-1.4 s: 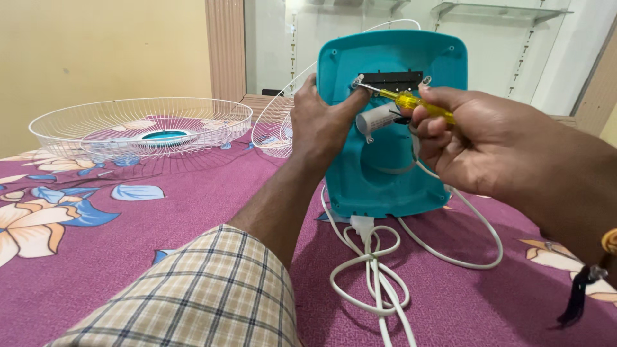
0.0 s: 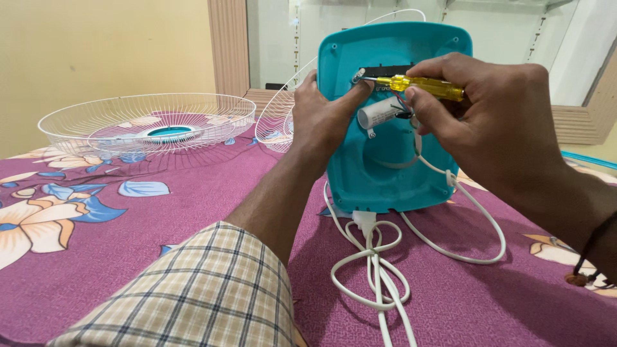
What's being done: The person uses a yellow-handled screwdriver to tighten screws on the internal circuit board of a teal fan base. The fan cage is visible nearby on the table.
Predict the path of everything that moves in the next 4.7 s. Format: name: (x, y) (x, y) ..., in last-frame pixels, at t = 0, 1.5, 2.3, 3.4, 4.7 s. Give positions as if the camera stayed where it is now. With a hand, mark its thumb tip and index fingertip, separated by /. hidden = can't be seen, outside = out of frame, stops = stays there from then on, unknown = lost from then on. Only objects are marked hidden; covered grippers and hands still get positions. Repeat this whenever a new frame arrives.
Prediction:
yellow-handled screwdriver: (413, 85) (418, 72) (414, 76) (407, 86) (415, 75)
right hand: (413, 94)/(412, 72) (421, 78)/(423, 63) (413, 81)/(413, 64) (426, 75)/(411, 105) (416, 82)/(416, 70)

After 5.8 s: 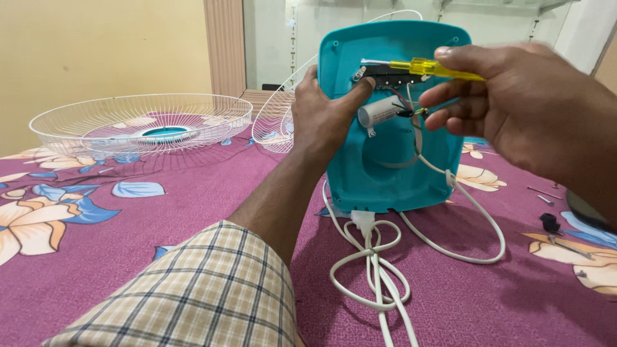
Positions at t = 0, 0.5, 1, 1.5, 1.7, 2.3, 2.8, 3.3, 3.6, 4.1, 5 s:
yellow-handled screwdriver: (424, 67) (417, 66) (416, 69) (408, 75) (420, 71) (413, 69) (409, 74) (402, 76) (414, 86) (434, 50) (414, 71)
right hand: (455, 56)/(444, 77) (424, 69)/(422, 58) (419, 74)/(417, 61) (421, 67)/(429, 87) (437, 55)/(427, 85) (418, 78)/(417, 59) (419, 73)/(423, 70) (413, 64)/(422, 82) (436, 66)/(419, 104) (445, 45)/(446, 45) (418, 74)/(421, 63)

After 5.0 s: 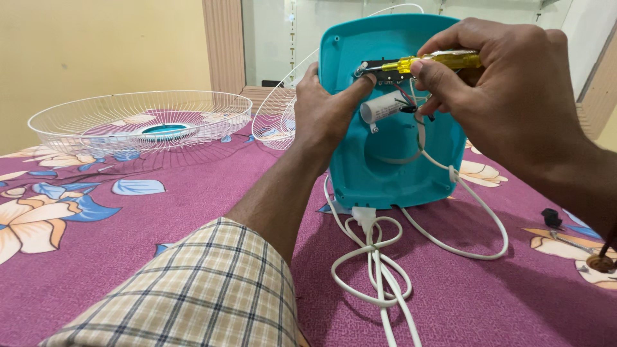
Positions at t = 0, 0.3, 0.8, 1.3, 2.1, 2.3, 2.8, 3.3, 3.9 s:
yellow-handled screwdriver: (416, 64) (407, 68) (415, 68) (434, 55) (422, 63) (418, 69) (406, 73) (418, 77) (428, 53)
left hand: (371, 81)/(343, 67) (374, 84)/(342, 63) (352, 69)/(349, 68) (287, 39)/(305, 46) (316, 41)/(343, 56) (323, 48)/(336, 67) (323, 51)/(354, 68) (324, 52)/(334, 63) (356, 80)/(353, 76)
right hand: (420, 67)/(423, 56) (413, 65)/(423, 66) (431, 50)/(440, 98) (440, 54)/(439, 47) (428, 64)/(431, 57) (423, 69)/(426, 62) (410, 64)/(417, 68) (442, 61)/(437, 94) (431, 58)/(432, 40)

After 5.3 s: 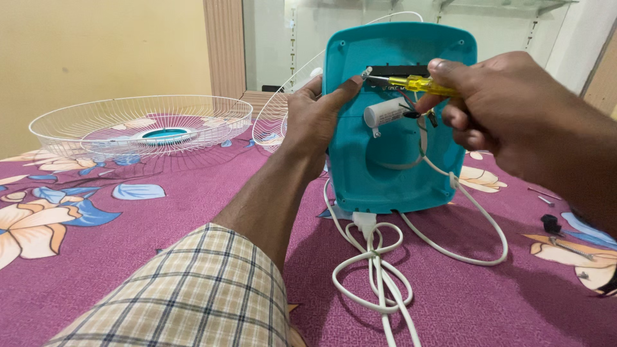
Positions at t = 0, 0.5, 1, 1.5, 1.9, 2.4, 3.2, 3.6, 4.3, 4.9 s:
yellow-handled screwdriver: (419, 84) (430, 52) (418, 71) (409, 71) (413, 81) (448, 41) (419, 67) (413, 71) (415, 90) (431, 50)
left hand: (356, 84)/(347, 85) (346, 75)/(353, 82) (349, 80)/(354, 83) (351, 83)/(356, 83) (350, 84)/(355, 82) (352, 81)/(356, 82) (354, 78)/(356, 80) (355, 81)/(357, 79) (353, 79)/(353, 79) (358, 78)/(358, 80)
right hand: (440, 64)/(427, 107) (436, 55)/(438, 41) (423, 74)/(426, 63) (422, 64)/(434, 69) (431, 69)/(422, 107) (467, 34)/(463, 34) (425, 72)/(425, 61) (425, 62)/(436, 63) (440, 72)/(423, 115) (444, 48)/(443, 48)

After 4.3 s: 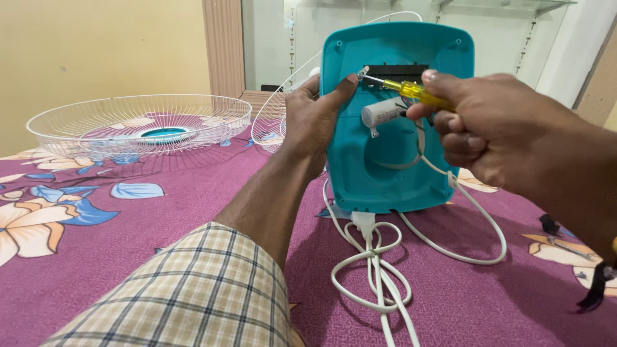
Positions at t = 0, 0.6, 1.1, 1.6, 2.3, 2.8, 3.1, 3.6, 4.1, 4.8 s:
yellow-handled screwdriver: (414, 91) (430, 51) (422, 68) (415, 67) (431, 71) (426, 57) (421, 65) (415, 70) (407, 78) (443, 50)
right hand: (439, 72)/(422, 116) (442, 49)/(442, 49) (429, 69)/(429, 60) (428, 59)/(433, 61) (445, 58)/(444, 87) (436, 64)/(432, 44) (426, 71)/(425, 51) (422, 67)/(424, 58) (417, 65)/(428, 85) (456, 43)/(455, 42)

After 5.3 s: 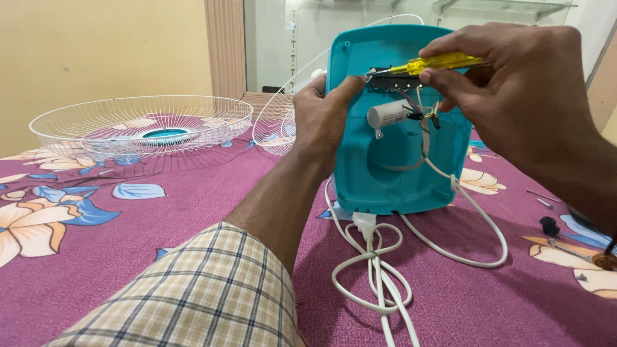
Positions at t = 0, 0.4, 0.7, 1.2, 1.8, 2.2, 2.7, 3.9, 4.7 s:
yellow-handled screwdriver: (423, 65) (422, 70) (411, 69) (414, 84) (431, 89) (433, 59) (426, 69) (410, 73) (431, 67)
right hand: (426, 74)/(424, 51) (428, 71)/(431, 61) (416, 66)/(421, 60) (426, 67)/(426, 105) (445, 72)/(428, 104) (442, 58)/(441, 52) (433, 70)/(431, 64) (418, 65)/(427, 63) (440, 61)/(438, 65)

